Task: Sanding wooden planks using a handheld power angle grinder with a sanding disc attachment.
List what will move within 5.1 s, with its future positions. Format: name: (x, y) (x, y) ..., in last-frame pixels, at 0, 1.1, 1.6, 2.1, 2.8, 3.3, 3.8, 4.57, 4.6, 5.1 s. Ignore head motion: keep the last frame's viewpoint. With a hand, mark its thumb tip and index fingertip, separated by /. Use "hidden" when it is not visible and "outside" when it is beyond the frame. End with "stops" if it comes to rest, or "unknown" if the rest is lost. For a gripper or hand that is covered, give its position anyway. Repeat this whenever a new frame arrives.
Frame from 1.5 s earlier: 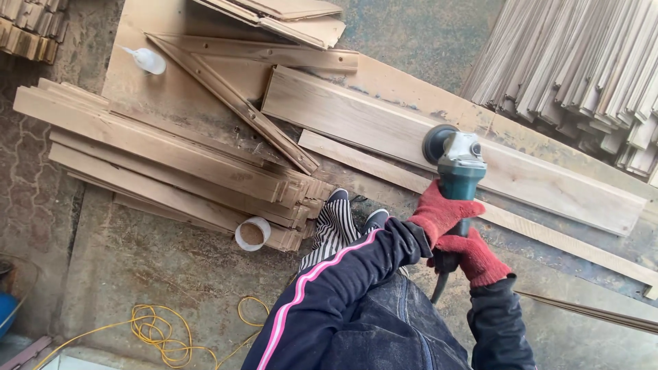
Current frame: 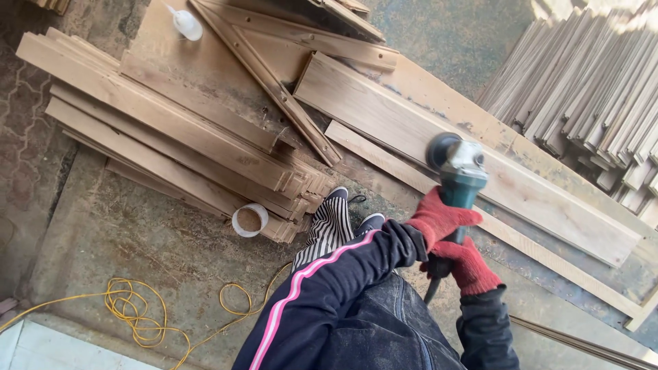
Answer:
teal angle grinder: (459, 189) (470, 188) (410, 137) (337, 94) (545, 324) outside outside outside outside outside
wide pale grooved wooden plank: (452, 156) (452, 156) (452, 156) (452, 156) (452, 156) (460, 178) (510, 158) outside outside (433, 141)
left hand: (483, 218)/(460, 196) (491, 217)/(468, 193) (441, 162)/(415, 146) (370, 106)/(342, 106) outside/(549, 319) (491, 230)/(526, 167) (533, 191)/(527, 175) outside outside (481, 167)/(429, 163)
right hand: (426, 250)/(426, 240) (433, 243)/(434, 235) (391, 201)/(394, 196) (337, 161)/(344, 151) (472, 324)/(485, 315) outside outside outside outside outside/(552, 362)

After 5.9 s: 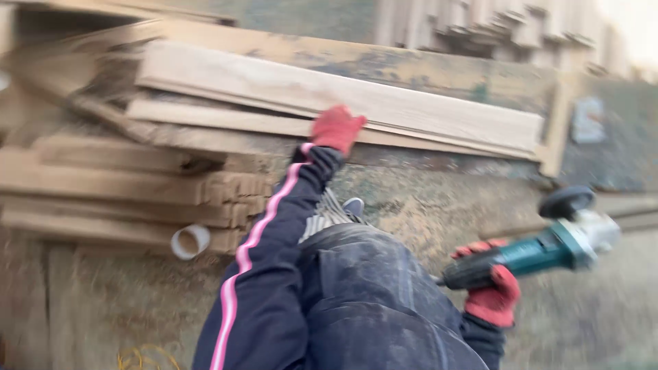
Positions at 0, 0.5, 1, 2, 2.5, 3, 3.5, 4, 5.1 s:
teal angle grinder: (540, 251) (533, 277) (536, 253) (248, 157) (253, 154) (232, 147) (200, 141) (132, 134) (109, 135)
wide pale grooved wooden plank: (337, 100) (318, 113) (331, 112) (253, 121) stops
left hand: (363, 118)/(344, 123) (378, 137)/(373, 94) (368, 129)/(361, 91) (255, 164)/(258, 156) (262, 156)/(271, 150) (246, 147)/(259, 140) (223, 145)/(234, 135) (163, 135)/(178, 130) (137, 132)/(152, 129)
right hand: (495, 274)/(495, 243) (490, 302)/(489, 271) (498, 283)/(497, 251) (246, 208)/(256, 182) (240, 202)/(253, 178) (213, 194)/(229, 175) (177, 185)/(190, 167) (103, 183)/(116, 167) (89, 182)/(99, 166)

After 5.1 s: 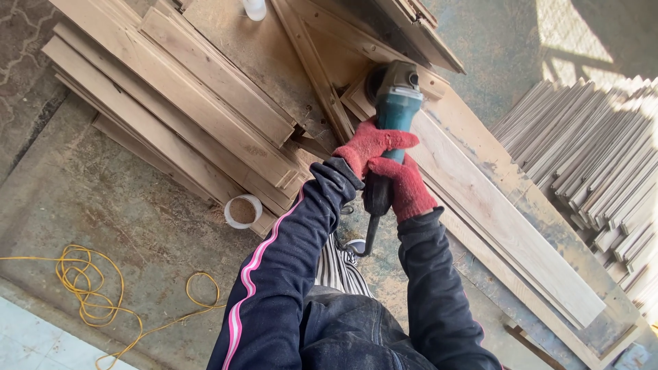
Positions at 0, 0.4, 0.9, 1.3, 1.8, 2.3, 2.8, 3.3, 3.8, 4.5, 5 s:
teal angle grinder: (393, 121) (394, 126) (403, 135) (449, 188) (402, 135) (476, 219) (451, 185) (460, 190) (486, 227) (445, 172) (399, 124)
left hand: (414, 142)/(398, 125) (415, 146)/(397, 130) (419, 149)/(408, 142) (462, 212)/(446, 188) (407, 135)/(398, 139) (489, 243)/(472, 217) (464, 208)/(444, 186) (470, 215)/(455, 193) (500, 255)/(482, 229) (457, 192)/(439, 175) (421, 142)/(404, 129)
right hand: (364, 169)/(372, 152) (362, 172)/(373, 155) (374, 182)/(383, 165) (414, 214)/(423, 203) (374, 182)/(382, 165) (447, 242)/(452, 231) (420, 222)/(428, 206) (425, 224)/(432, 209) (451, 252)/(454, 241) (416, 209)/(421, 197) (372, 169)/(378, 153)

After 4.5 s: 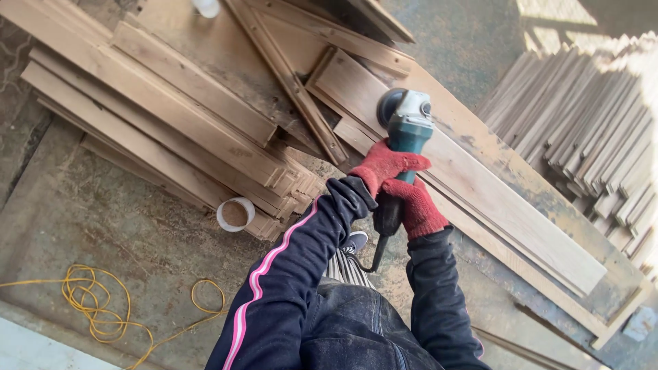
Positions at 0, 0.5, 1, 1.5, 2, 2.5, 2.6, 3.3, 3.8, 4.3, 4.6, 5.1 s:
teal angle grinder: (405, 144) (347, 102) (362, 111) (449, 175) (402, 153) (360, 128) (387, 150) (365, 137) (373, 139) (446, 195) (403, 165) (429, 184)
left hand: (422, 163)/(406, 149) (374, 117)/(360, 108) (387, 126)/(373, 116) (467, 196)/(449, 176) (418, 174)/(404, 159) (380, 147)/(368, 133) (406, 169)/(391, 154) (387, 157)/(373, 145) (389, 156)/(378, 143) (459, 221)/(444, 198) (423, 185)/(406, 167) (444, 205)/(429, 185)
right hand: (378, 186)/(385, 173) (322, 152)/(329, 135) (338, 158)/(345, 142) (424, 211)/(426, 199) (376, 198)/(381, 182) (333, 177)/(340, 160) (363, 193)/(368, 179) (342, 187)/(346, 170) (350, 191)/(354, 173) (415, 231)/(419, 219) (375, 210)/(381, 194) (401, 222)/(407, 210)

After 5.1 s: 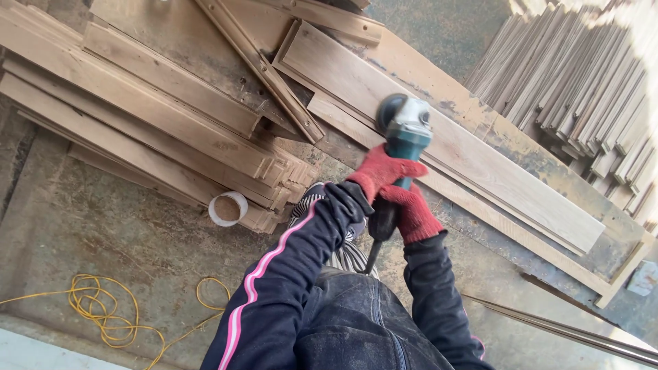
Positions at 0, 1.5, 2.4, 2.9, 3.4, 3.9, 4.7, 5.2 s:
teal angle grinder: (402, 150) (405, 119) (385, 107) (381, 111) (331, 78) (324, 78) (364, 95) (451, 155)
left hand: (419, 170)/(405, 153) (421, 141)/(406, 127) (411, 124)/(392, 115) (403, 128)/(387, 120) (359, 92)/(345, 88) (358, 89)/(338, 88) (391, 109)/(373, 104) (474, 175)/(450, 159)
right hand: (375, 191)/(381, 179) (379, 162)/(382, 149) (359, 148)/(363, 137) (358, 155)/(361, 144) (308, 130)/(316, 117) (307, 132)/(311, 116) (346, 145)/(348, 132) (431, 195)/(430, 185)

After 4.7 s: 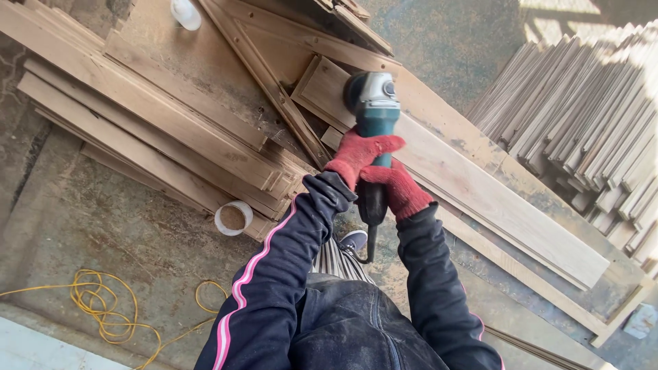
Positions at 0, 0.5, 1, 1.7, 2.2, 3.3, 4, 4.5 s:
teal angle grinder: (375, 127) (453, 190) (362, 115) (454, 175) (450, 185) (447, 187) (355, 132) (414, 192)
left hand: (400, 143)/(382, 133) (474, 214)/(452, 192) (385, 131)/(368, 121) (476, 188)/(453, 173) (477, 196)/(452, 182) (479, 195)/(450, 179) (381, 135)/(359, 125) (439, 202)/(420, 184)
right hand: (354, 178)/(357, 163) (430, 227)/(430, 216) (353, 147)/(344, 146) (432, 220)/(434, 204) (430, 240)/(439, 216) (432, 249)/(435, 221) (357, 199)/(359, 169) (400, 252)/(402, 223)

